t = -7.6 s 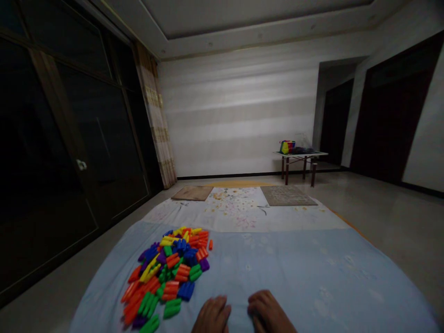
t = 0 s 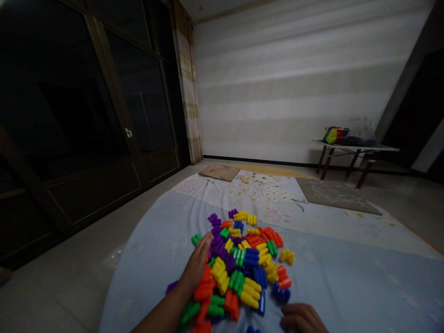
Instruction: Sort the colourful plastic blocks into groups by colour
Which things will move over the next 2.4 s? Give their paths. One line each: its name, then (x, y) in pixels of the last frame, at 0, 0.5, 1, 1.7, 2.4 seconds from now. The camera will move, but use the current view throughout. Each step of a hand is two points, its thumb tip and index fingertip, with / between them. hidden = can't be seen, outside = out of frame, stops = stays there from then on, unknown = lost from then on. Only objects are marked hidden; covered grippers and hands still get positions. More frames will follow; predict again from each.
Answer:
pile of colourful plastic blocks: (236, 266) (234, 277) (235, 266) (244, 260) (250, 249)
left hand: (209, 243)/(213, 236) (173, 241)/(175, 233) (170, 252)/(171, 240) (170, 249)/(169, 238) (180, 240)/(184, 229)

